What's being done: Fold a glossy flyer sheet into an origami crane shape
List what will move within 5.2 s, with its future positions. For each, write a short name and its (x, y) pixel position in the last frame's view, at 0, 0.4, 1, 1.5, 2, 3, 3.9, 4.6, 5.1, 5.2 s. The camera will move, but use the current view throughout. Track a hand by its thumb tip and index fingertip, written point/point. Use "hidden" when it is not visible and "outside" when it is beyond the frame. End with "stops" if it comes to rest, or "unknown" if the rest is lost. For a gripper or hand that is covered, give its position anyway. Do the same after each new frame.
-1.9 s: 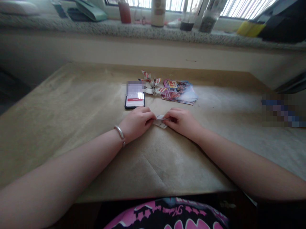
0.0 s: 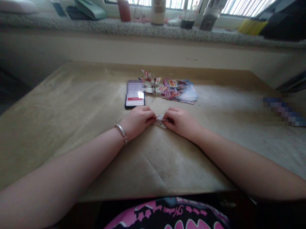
left hand: (154, 119)/(154, 120) (152, 119)/(150, 120) (151, 119)/(148, 119) (157, 121)/(155, 120) (153, 120)/(152, 121) (152, 121)/(155, 121) (147, 114)/(153, 115) (155, 120)/(155, 121) (153, 121)/(155, 121) (153, 121)/(154, 122)
right hand: (165, 121)/(165, 123) (166, 121)/(167, 124) (168, 121)/(168, 122) (167, 122)/(166, 121) (166, 123)/(167, 122) (169, 120)/(172, 122) (169, 120)/(167, 116) (166, 118)/(166, 119) (168, 119)/(167, 120) (168, 120)/(168, 121)

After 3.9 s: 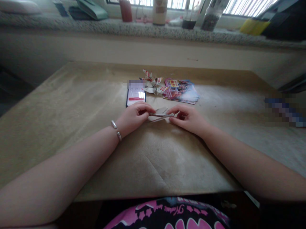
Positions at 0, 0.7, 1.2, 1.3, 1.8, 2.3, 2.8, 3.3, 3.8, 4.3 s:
partly folded glossy flyer sheet: (161, 115) (162, 118) (162, 119) (162, 119) (162, 120) (163, 122) (162, 119) (163, 119) (165, 118) (165, 115)
left hand: (148, 113)/(154, 114) (156, 119)/(155, 120) (154, 120)/(156, 120) (153, 120)/(155, 121) (153, 123)/(154, 125) (152, 126)/(157, 129) (149, 119)/(154, 121) (149, 121)/(156, 120) (154, 123)/(159, 116) (156, 125)/(163, 118)
right hand: (170, 119)/(167, 116) (167, 117)/(166, 118) (168, 119)/(168, 120) (169, 120)/(168, 120) (171, 122)/(169, 124) (172, 124)/(170, 125) (173, 122)/(170, 124) (176, 121)/(171, 123) (172, 120)/(168, 121) (169, 118)/(164, 119)

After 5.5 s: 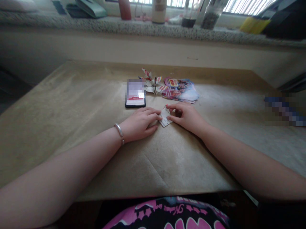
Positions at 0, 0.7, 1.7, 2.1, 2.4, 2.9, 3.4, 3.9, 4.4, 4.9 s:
left hand: (157, 126)/(161, 121) (158, 127)/(164, 120) (157, 126)/(164, 120) (156, 126)/(161, 120) (156, 125)/(160, 117) (156, 123)/(160, 118) (156, 124)/(160, 121) (153, 125)/(160, 122) (150, 124)/(156, 124) (154, 125)/(156, 119)
right hand: (168, 117)/(166, 109) (168, 115)/(165, 108) (164, 122)/(162, 115) (168, 124)/(164, 119) (171, 120)/(167, 121) (170, 120)/(166, 121) (173, 119)/(168, 121) (176, 123)/(169, 122) (174, 121)/(173, 119) (172, 119)/(171, 119)

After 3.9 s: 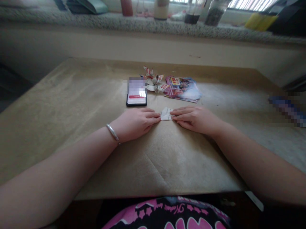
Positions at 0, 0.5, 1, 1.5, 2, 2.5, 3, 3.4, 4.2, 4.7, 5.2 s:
partly folded glossy flyer sheet: (166, 114) (166, 115) (165, 114) (162, 115) (159, 116) (159, 112) (161, 110) (161, 108) (162, 114) stops
left hand: (155, 124)/(162, 121) (152, 123)/(158, 123) (155, 124)/(157, 117) (158, 114)/(157, 115) (158, 109)/(160, 107) (163, 113)/(161, 112) (160, 110)/(160, 114) (159, 109)/(159, 112) (159, 115)/(158, 120) (160, 115)/(161, 118) (160, 115)/(161, 118)
right hand: (177, 122)/(170, 121) (176, 119)/(175, 118) (173, 118)/(172, 118) (171, 118)/(167, 117) (165, 116)/(161, 112) (165, 114)/(164, 110) (170, 110)/(169, 109) (169, 113)/(170, 114) (165, 119)/(161, 115) (166, 115)/(164, 117) (167, 112)/(164, 113)

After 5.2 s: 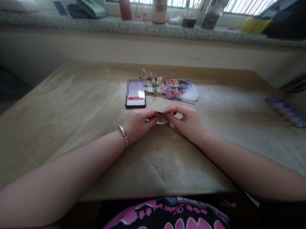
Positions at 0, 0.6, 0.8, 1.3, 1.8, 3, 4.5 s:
left hand: (160, 118)/(161, 120) (160, 115)/(162, 115) (159, 114)/(159, 117) (155, 107)/(151, 118) (156, 119)/(159, 110) (160, 128)/(163, 122) (161, 131)/(170, 122)
right hand: (165, 114)/(163, 115) (165, 117)/(159, 116) (165, 117)/(159, 116) (160, 121)/(161, 116) (167, 114)/(167, 109) (168, 112)/(162, 109) (168, 110)/(162, 105)

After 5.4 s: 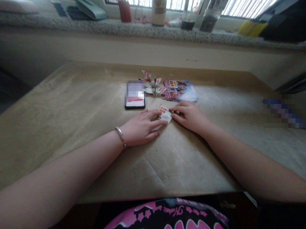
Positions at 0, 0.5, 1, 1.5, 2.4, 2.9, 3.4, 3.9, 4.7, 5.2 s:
partly folded glossy flyer sheet: (165, 115) (165, 115) (165, 114) (163, 117) (161, 118) (161, 115) (162, 116) (162, 117) (161, 121) (162, 121)
left hand: (159, 131)/(167, 123) (158, 124)/(161, 121) (157, 123)/(161, 120) (155, 120)/(157, 112) (156, 121)/(157, 117) (156, 118)/(156, 116) (156, 118)/(158, 118) (157, 120)/(159, 121) (153, 121)/(157, 123) (148, 121)/(154, 121)
right hand: (172, 115)/(169, 111) (170, 116)/(168, 111) (169, 118)/(170, 116) (167, 120)/(170, 121) (167, 121)/(169, 121) (165, 117)/(169, 120) (167, 119)/(164, 119) (167, 120)/(162, 122) (171, 121)/(164, 124) (173, 122)/(167, 124)

